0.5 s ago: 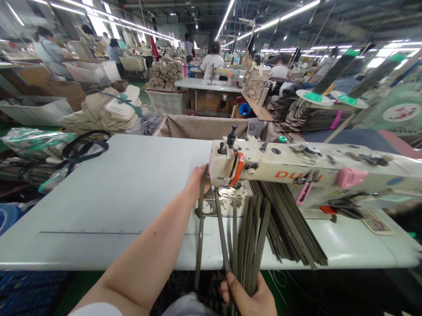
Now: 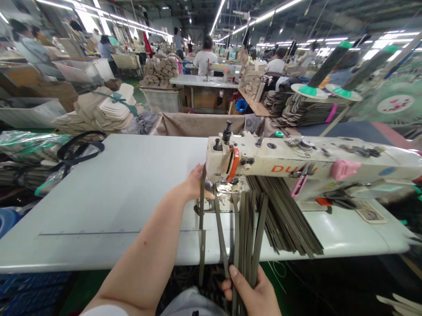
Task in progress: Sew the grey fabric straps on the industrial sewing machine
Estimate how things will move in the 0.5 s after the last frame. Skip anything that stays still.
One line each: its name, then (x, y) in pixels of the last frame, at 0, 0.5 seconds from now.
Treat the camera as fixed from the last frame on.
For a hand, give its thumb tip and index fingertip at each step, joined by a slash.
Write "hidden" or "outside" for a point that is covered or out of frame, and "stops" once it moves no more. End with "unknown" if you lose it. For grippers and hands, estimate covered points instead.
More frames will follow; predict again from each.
single grey fabric strap: (220, 226) (218, 208)
right hand: (230, 260)/(234, 272) (235, 273)/(231, 288)

